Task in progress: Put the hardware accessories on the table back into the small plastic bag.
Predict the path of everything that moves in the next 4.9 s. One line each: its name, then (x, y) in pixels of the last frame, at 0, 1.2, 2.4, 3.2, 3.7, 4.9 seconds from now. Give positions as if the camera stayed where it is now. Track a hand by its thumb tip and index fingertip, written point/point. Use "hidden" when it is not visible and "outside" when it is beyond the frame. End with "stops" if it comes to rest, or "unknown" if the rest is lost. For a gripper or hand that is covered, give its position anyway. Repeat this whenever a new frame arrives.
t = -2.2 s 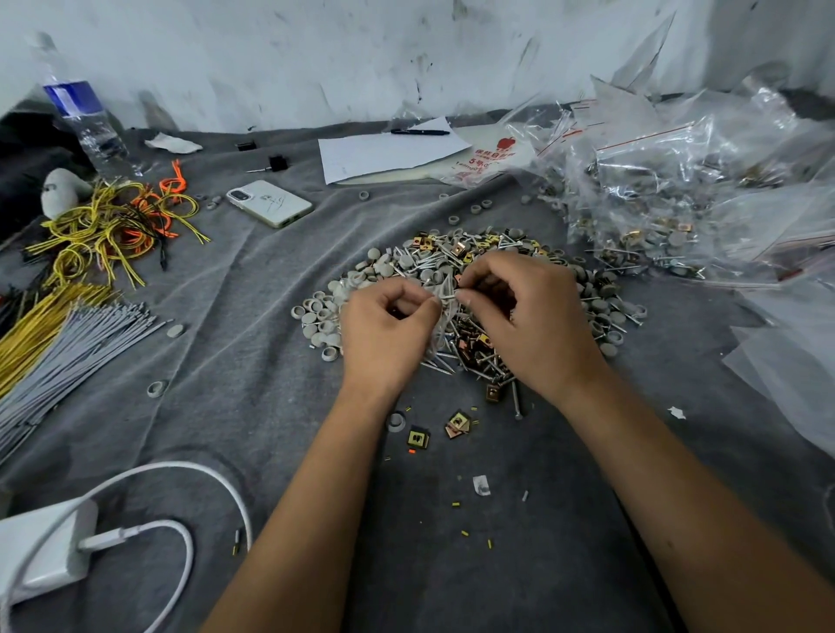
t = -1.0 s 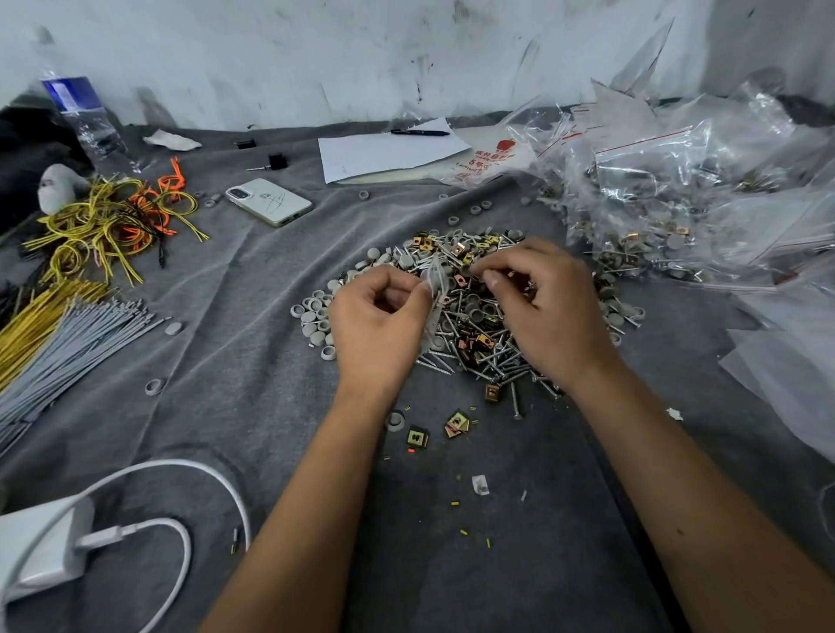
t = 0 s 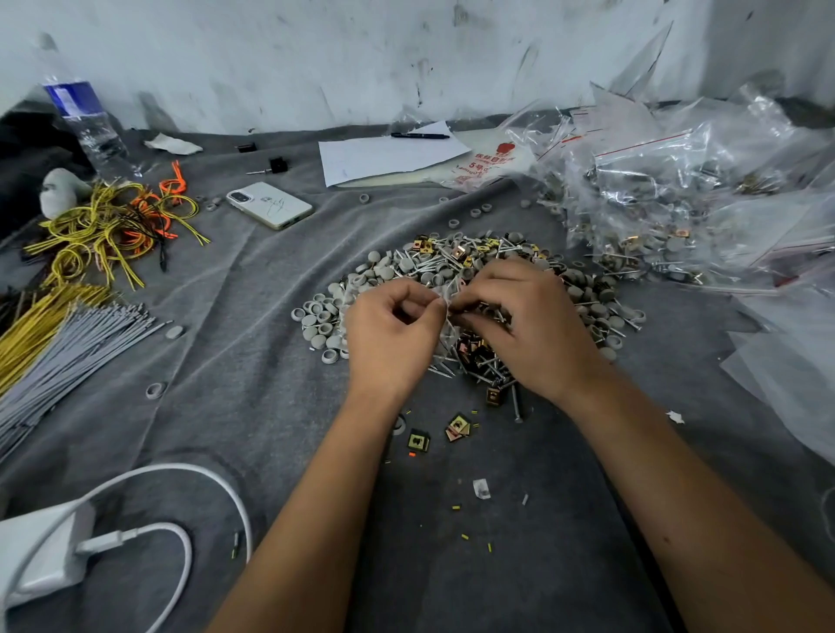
small clear zip bag with red stripe: (445, 326) (439, 313) (432, 316) (453, 316) (453, 316) (445, 319)
left hand: (436, 302)/(442, 309) (426, 303)/(434, 309) (417, 289)/(423, 298) (433, 306)/(442, 312) (433, 306)/(443, 312) (427, 300)/(437, 304)
right hand: (457, 318)/(455, 303) (476, 316)/(477, 296) (464, 309)/(442, 299) (484, 315)/(481, 304) (486, 301)/(485, 296) (458, 319)/(442, 309)

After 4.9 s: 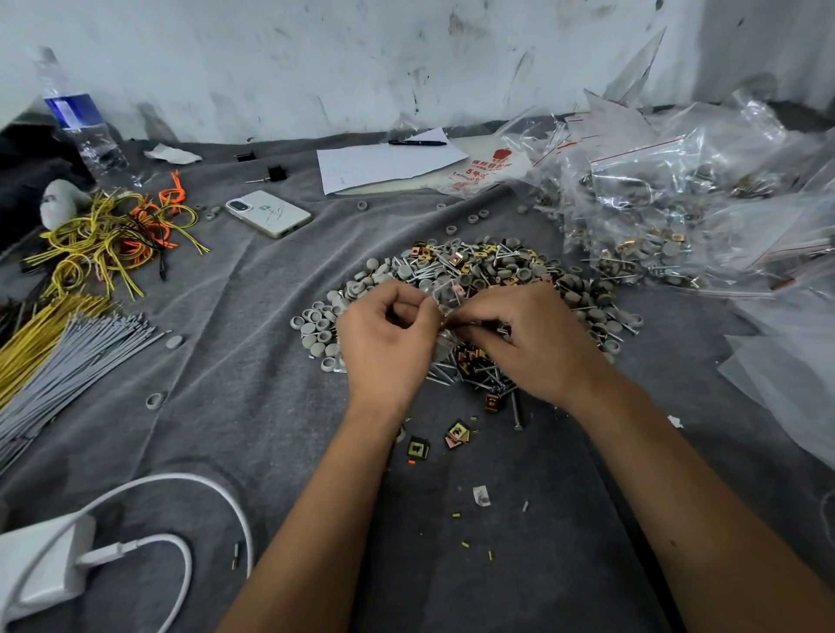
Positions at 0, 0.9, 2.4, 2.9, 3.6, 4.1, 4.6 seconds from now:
small clear zip bag with red stripe: (444, 326) (455, 326) (450, 327) (440, 319) (431, 314) (446, 324) (446, 322)
left hand: (425, 307)/(435, 311) (435, 311)/(445, 319) (439, 307)/(445, 312) (425, 298)/(429, 305) (413, 293)/(420, 301) (432, 305)/(438, 311) (424, 305)/(433, 310)
right hand: (456, 326)/(440, 316) (543, 282)/(531, 271) (455, 336)/(448, 319) (446, 323)/(437, 314) (504, 314)/(500, 295) (444, 333)/(443, 315) (499, 291)/(496, 280)

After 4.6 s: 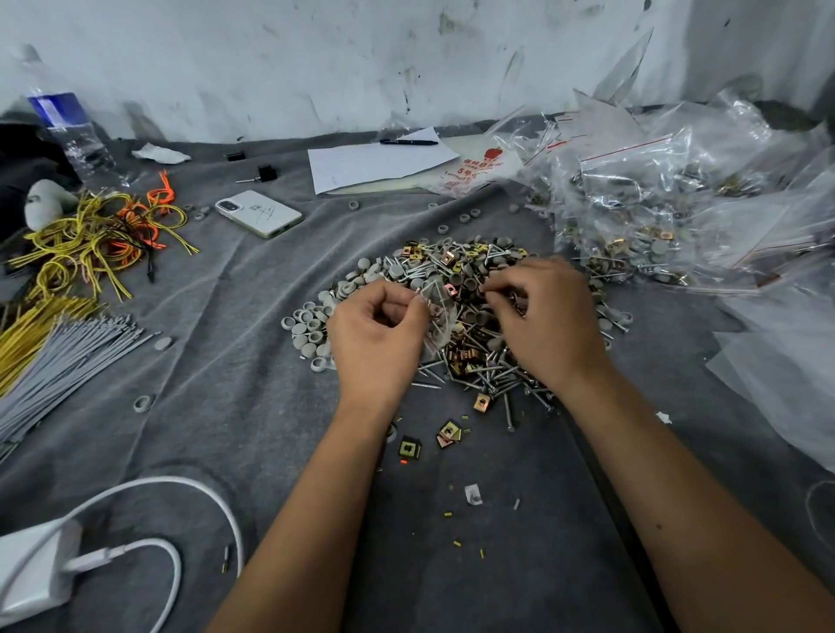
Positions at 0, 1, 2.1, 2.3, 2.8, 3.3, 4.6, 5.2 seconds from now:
right hand: (489, 290)/(486, 278) (494, 305)/(488, 300) (489, 325)/(499, 325) (496, 311)/(501, 317) (502, 300)/(474, 286) (445, 328)/(446, 315) (488, 314)/(485, 288) (489, 314)/(495, 311)

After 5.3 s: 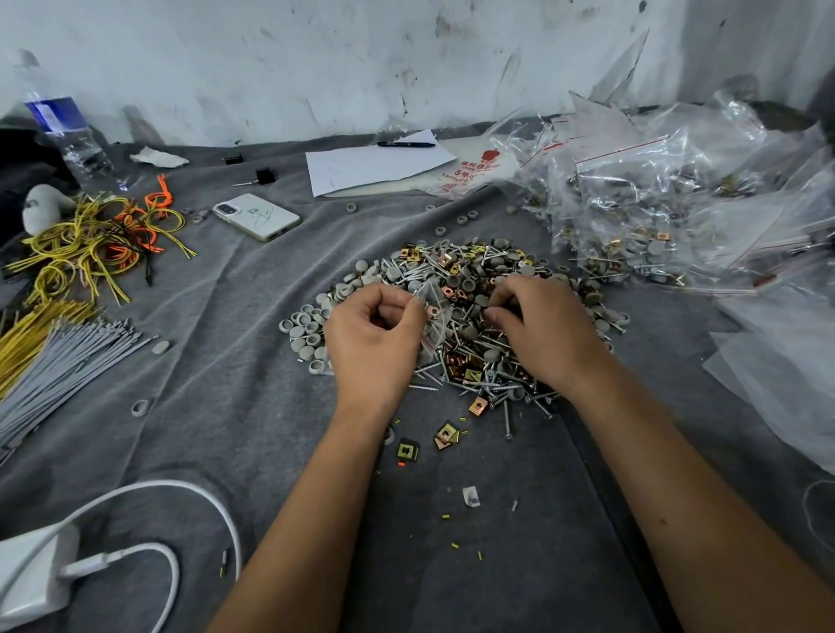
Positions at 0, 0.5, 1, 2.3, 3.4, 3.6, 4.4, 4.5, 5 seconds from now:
right hand: (488, 307)/(490, 305) (451, 333)/(441, 314) (487, 327)/(475, 313) (462, 338)/(463, 333) (467, 292)/(461, 295) (442, 319)/(438, 308) (476, 339)/(484, 334) (474, 326)/(482, 323) (446, 321)/(441, 309)

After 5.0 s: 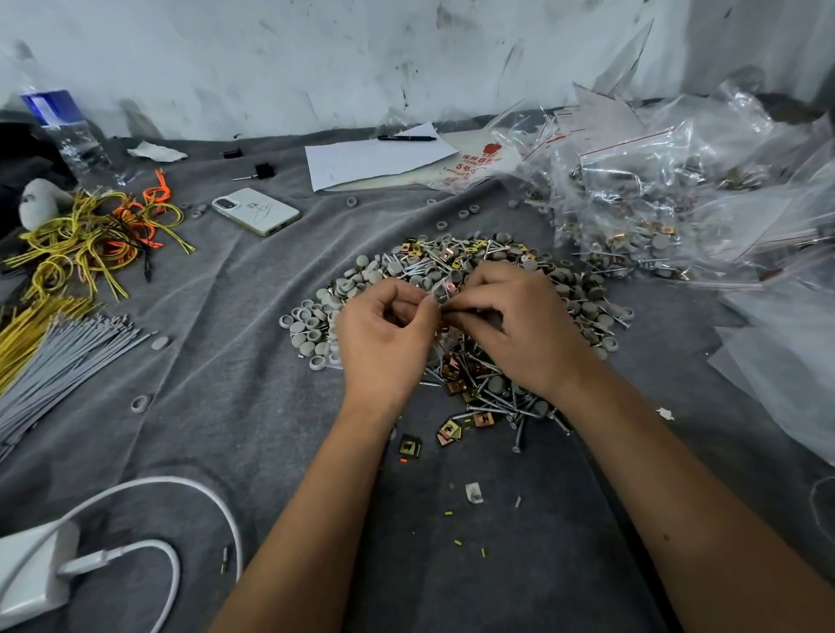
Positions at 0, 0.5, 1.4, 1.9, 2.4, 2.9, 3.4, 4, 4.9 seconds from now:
small clear zip bag with red stripe: (442, 328) (443, 319) (444, 325) (445, 321) (445, 321) (444, 320) (446, 329) (428, 323) (489, 283)
left hand: (426, 301)/(434, 311) (422, 300)/(426, 307) (422, 303)/(430, 308) (423, 302)/(429, 308) (424, 300)/(430, 307) (423, 297)/(429, 305) (428, 302)/(434, 310) (416, 283)/(418, 291) (468, 292)/(486, 299)
right hand: (448, 316)/(444, 304) (512, 333)/(500, 326) (493, 347)/(477, 329) (472, 357)/(480, 351) (488, 335)/(473, 326) (474, 375)/(467, 361) (457, 319)/(451, 304) (415, 339)/(436, 345) (541, 213)/(536, 195)

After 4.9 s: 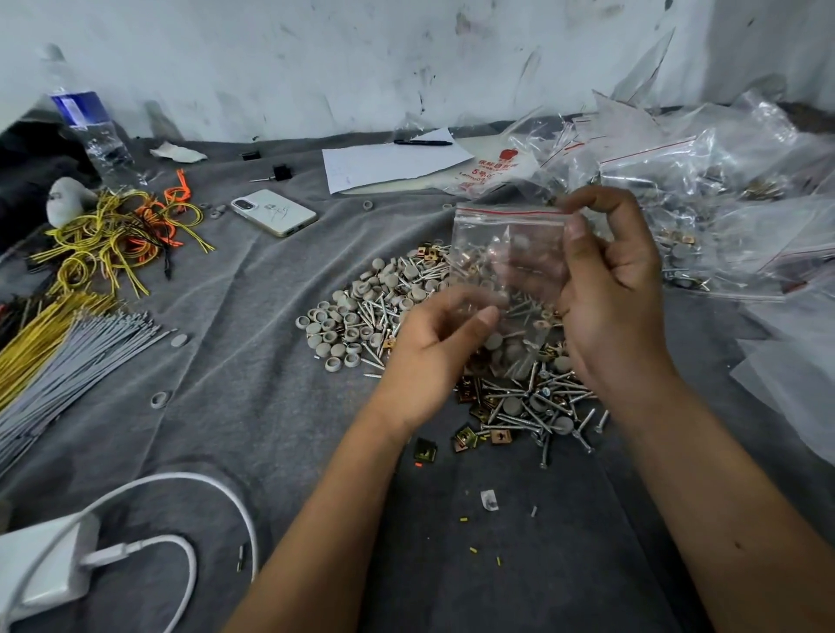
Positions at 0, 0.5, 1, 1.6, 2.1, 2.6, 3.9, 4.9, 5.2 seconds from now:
small clear zip bag with red stripe: (509, 290) (472, 275) (469, 337) (472, 338) (462, 342) (467, 353) (464, 359) (467, 353) (475, 346)
left hand: (487, 298)/(505, 306) (431, 276)/(470, 316) (407, 275)/(432, 298) (439, 273)/(449, 300) (433, 264)/(423, 259) (467, 280)/(460, 268) (460, 294)/(456, 293) (438, 292)/(436, 297) (428, 287)/(431, 295)
right hand: (564, 221)/(559, 203) (510, 266)/(502, 296) (465, 317)/(475, 340) (504, 263)/(498, 262) (496, 268)/(487, 265) (479, 280)/(474, 282) (469, 300)/(464, 295) (498, 279)/(497, 273) (511, 270)/(511, 263)

